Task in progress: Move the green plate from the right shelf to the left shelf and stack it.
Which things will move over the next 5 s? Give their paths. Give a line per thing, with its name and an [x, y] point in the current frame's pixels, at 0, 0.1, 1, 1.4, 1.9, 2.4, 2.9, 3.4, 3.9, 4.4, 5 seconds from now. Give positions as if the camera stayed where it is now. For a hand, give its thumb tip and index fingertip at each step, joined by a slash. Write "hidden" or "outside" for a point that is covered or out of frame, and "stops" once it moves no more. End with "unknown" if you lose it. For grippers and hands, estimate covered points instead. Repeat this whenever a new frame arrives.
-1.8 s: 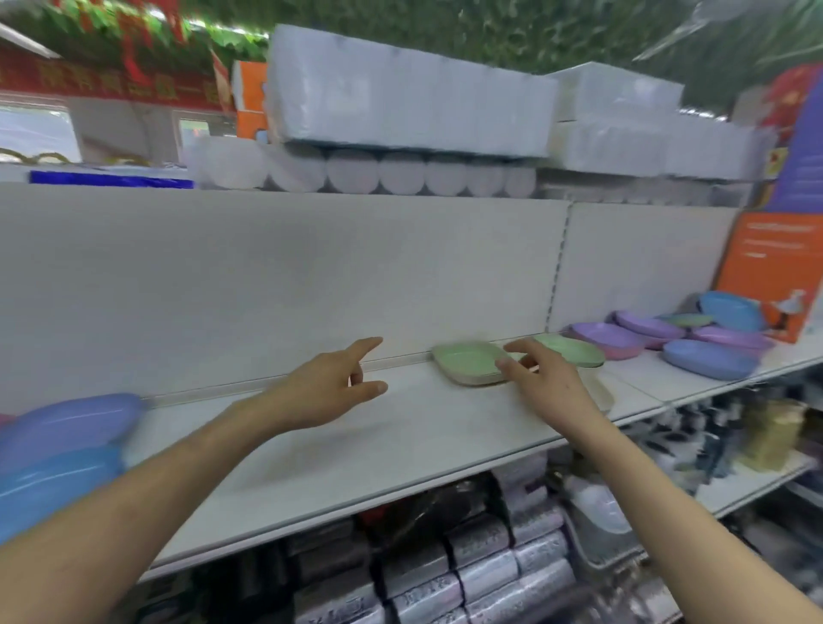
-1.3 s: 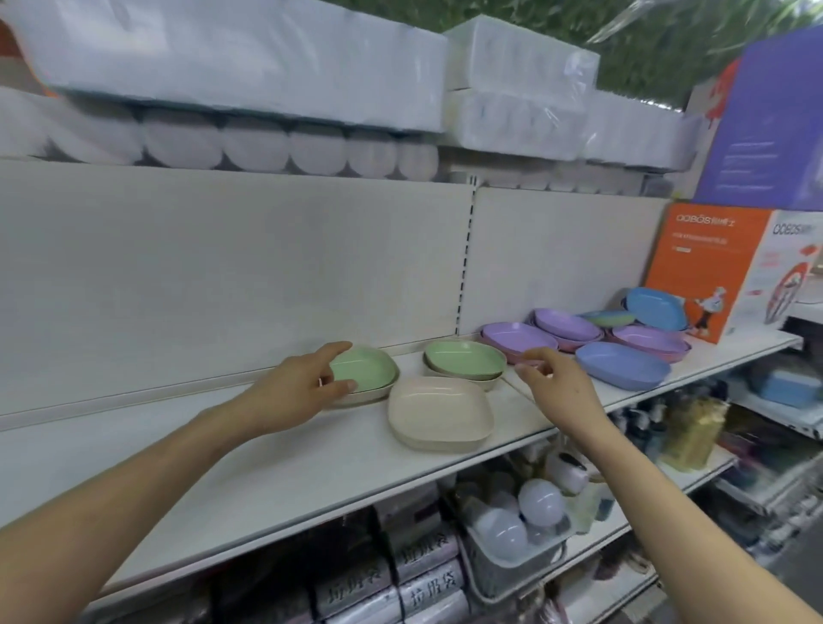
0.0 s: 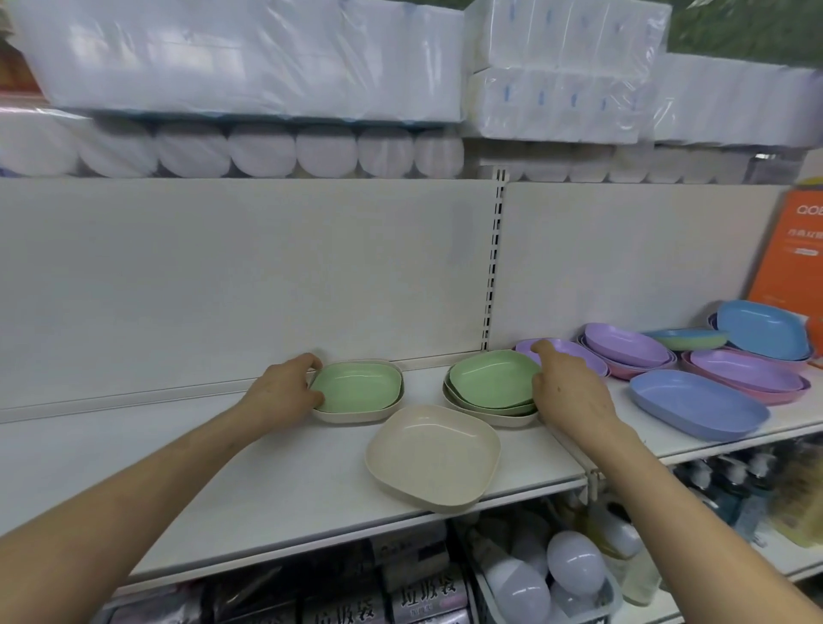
green square plate: [356, 387] [355, 387] [292, 359] [110, 363] outside outside outside outside outside outside outside
green square plate: [495, 377] [501, 376] [421, 325] [242, 343] outside outside outside outside hidden hidden hidden
left hand: [317, 397]/[320, 369] [310, 393]/[318, 366] [231, 368]/[258, 348] [18, 389]/[37, 344] outside unknown
right hand: [554, 379]/[535, 353] [563, 379]/[539, 354] [444, 358]/[443, 310] [242, 380]/[251, 319] outside outside outside outside outside outside [138, 395]/[159, 377]

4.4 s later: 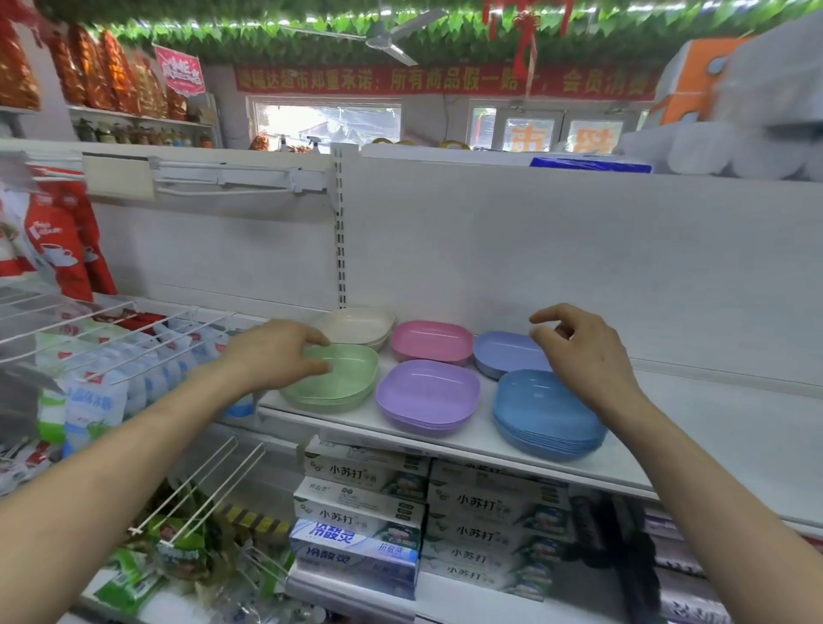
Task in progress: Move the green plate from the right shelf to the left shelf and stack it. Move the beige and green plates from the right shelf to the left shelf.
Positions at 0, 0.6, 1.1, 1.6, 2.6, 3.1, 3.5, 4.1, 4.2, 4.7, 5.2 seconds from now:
green square plate: outside outside outside outside outside outside [700, 348] [420, 350] [400, 351] [337, 360] [325, 368]
beige square plate: outside outside outside outside outside [790, 364] [548, 337] [266, 350] [248, 352] [213, 342] [224, 327]
left hand: [342, 361]/[338, 338] [704, 358]/[696, 325] outside outside outside [739, 362]/[727, 324] [507, 352]/[501, 306] [219, 368]/[220, 319] [198, 370]/[200, 322] [166, 360]/[162, 316] [183, 345]/[178, 303]
right hand: [548, 333]/[537, 326] outside outside outside outside outside [742, 380]/[736, 327] [442, 380]/[453, 333] [417, 379]/[430, 332] [354, 374]/[371, 348] [352, 376]/[374, 375]

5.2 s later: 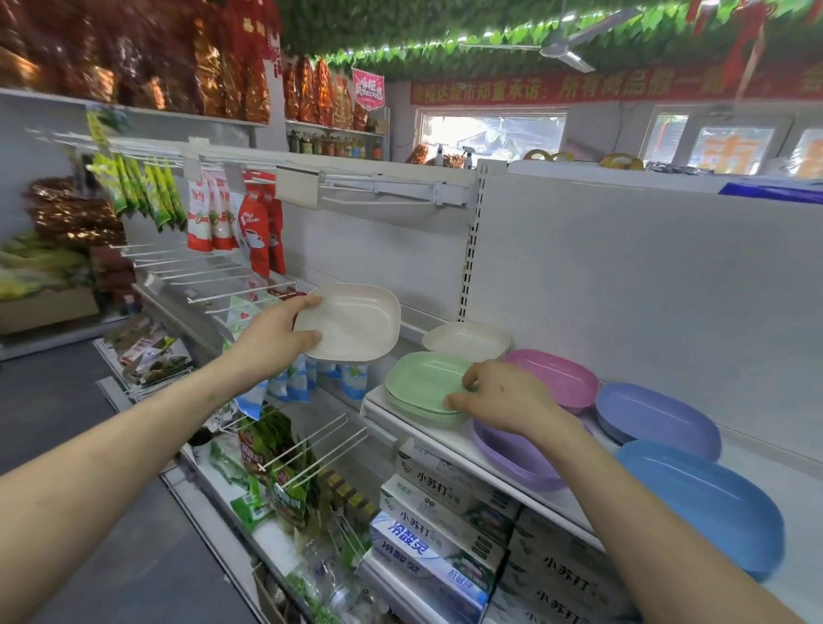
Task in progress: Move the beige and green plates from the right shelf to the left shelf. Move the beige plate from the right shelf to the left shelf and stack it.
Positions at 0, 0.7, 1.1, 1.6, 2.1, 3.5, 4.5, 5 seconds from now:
beige square plate: [350, 322] [468, 328] [470, 342] [462, 346] stops
left hand: [316, 331]/[320, 294] [438, 327]/[449, 304] [442, 349]/[448, 329] [533, 323]/[540, 326] outside outside outside outside
right hand: [452, 395]/[475, 399] [562, 340]/[567, 337] [603, 365]/[605, 363] [729, 433]/[729, 428] outside unknown

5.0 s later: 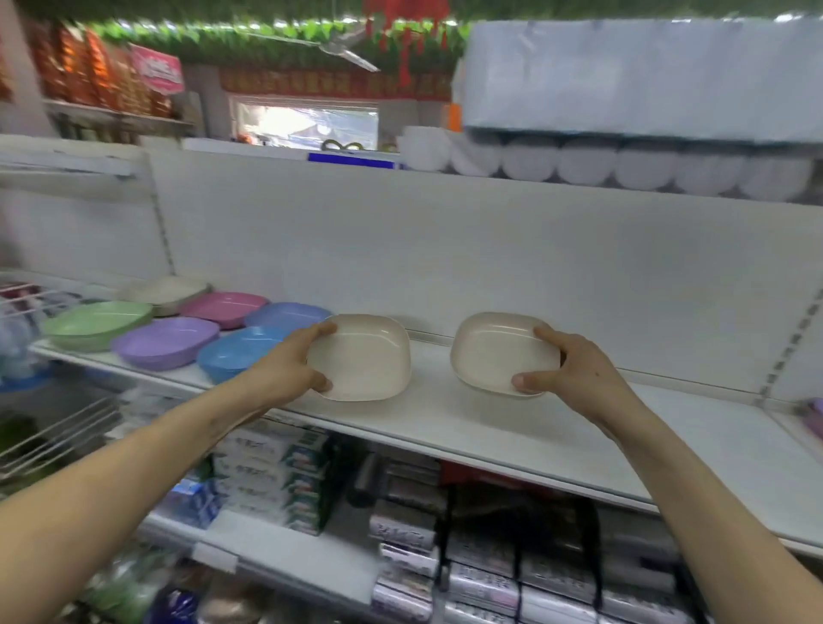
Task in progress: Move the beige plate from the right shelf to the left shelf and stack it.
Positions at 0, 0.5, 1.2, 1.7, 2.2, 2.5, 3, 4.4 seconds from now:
beige square plate: [360, 358] [47, 309] outside [62, 262] [53, 261] [77, 253] [146, 283] hidden
beige square plate: [505, 354] [241, 310] [115, 294] [146, 272] [152, 283] [156, 290] hidden hidden
left hand: [313, 386]/[321, 326] [27, 338]/[51, 277] outside [31, 273]/[54, 248] [30, 271]/[54, 254] [67, 262]/[90, 248] [141, 298]/[163, 280] [623, 462]/[638, 448]
right hand: [500, 380]/[521, 327] [239, 337]/[281, 285] [103, 309]/[156, 268] [145, 287]/[179, 257] [150, 295]/[186, 282] [158, 294]/[187, 285] [186, 264]/[201, 257] [713, 567]/[744, 554]

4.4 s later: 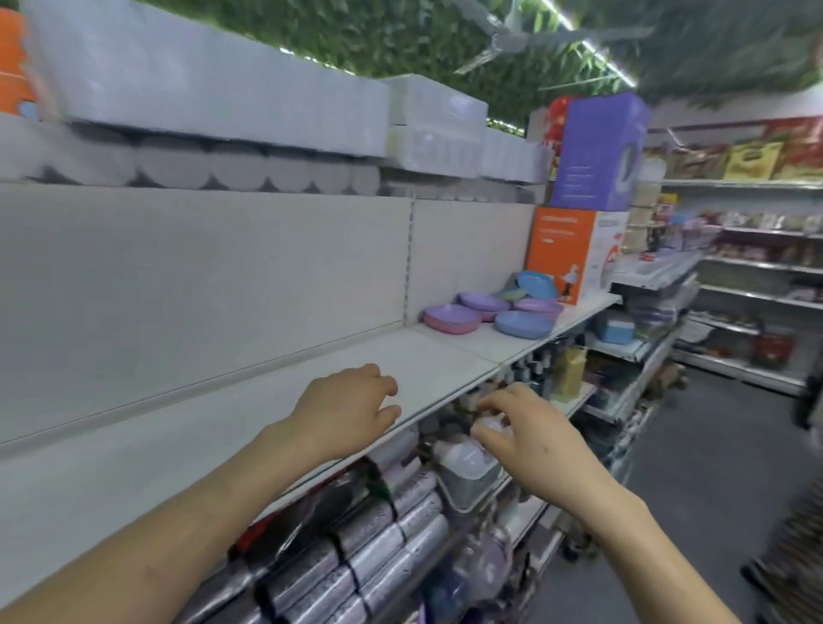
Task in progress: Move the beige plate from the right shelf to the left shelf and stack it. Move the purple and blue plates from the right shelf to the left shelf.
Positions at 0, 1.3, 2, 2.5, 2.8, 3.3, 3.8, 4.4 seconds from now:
purple square plate: [451, 314] [465, 309] [470, 310] [480, 294] [470, 292] [380, 343] outside hidden
periwinkle blue plate: [523, 323] [530, 321] [535, 314] [533, 306] [519, 300] [442, 324] [207, 449] outside
left hand: [408, 398]/[404, 384] [426, 321]/[421, 311] [425, 318]/[420, 306] [427, 296]/[427, 288] [416, 304]/[418, 306] [308, 390]/[289, 353] outside unknown
right hand: [478, 419]/[478, 403] [547, 321]/[544, 316] [545, 308]/[535, 310] [539, 303]/[533, 304] [524, 297]/[510, 293] [438, 334]/[422, 305] [218, 467]/[198, 386] outside

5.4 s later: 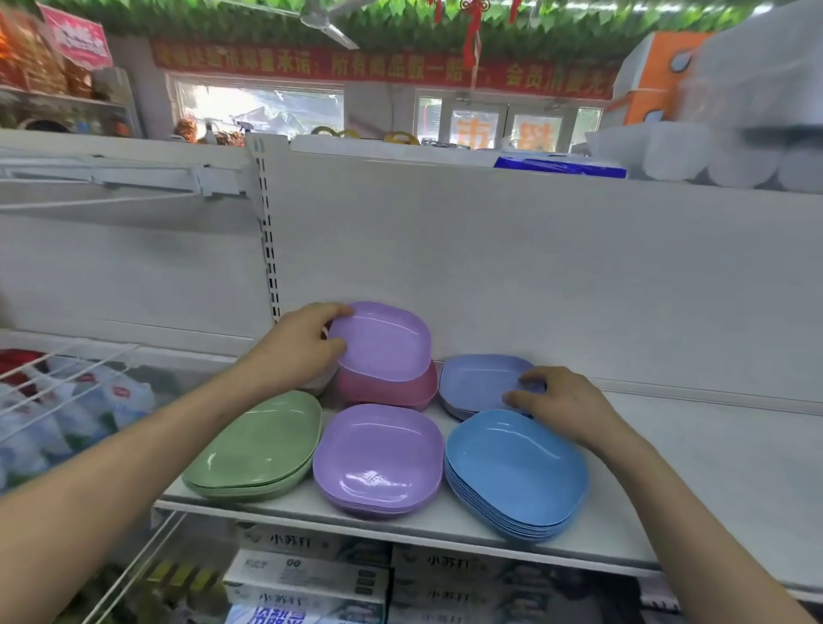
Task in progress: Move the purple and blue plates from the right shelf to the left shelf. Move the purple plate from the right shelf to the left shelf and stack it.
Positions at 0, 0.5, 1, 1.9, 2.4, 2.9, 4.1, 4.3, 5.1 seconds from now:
purple square plate: [381, 341] [383, 347] [367, 450] [351, 479] [351, 479] [351, 479] [351, 479] [351, 479] hidden
stack of bright blue plates: [516, 472] [516, 472] [516, 472] [511, 467] [506, 473] [474, 473] [474, 473] [474, 473] hidden
left hand: [336, 342]/[350, 310] [340, 344]/[352, 315] [331, 428]/[356, 391] [494, 505]/[480, 441] [484, 522]/[479, 436] [381, 469]/[377, 357] [239, 486]/[278, 356] [405, 494]/[415, 372] outside
right hand: [508, 394]/[520, 377] [512, 362]/[512, 354] [498, 360]/[497, 353] [494, 505]/[530, 430] [523, 545]/[510, 431] [481, 506]/[479, 364] [269, 483]/[318, 370] [426, 491]/[460, 379] outside

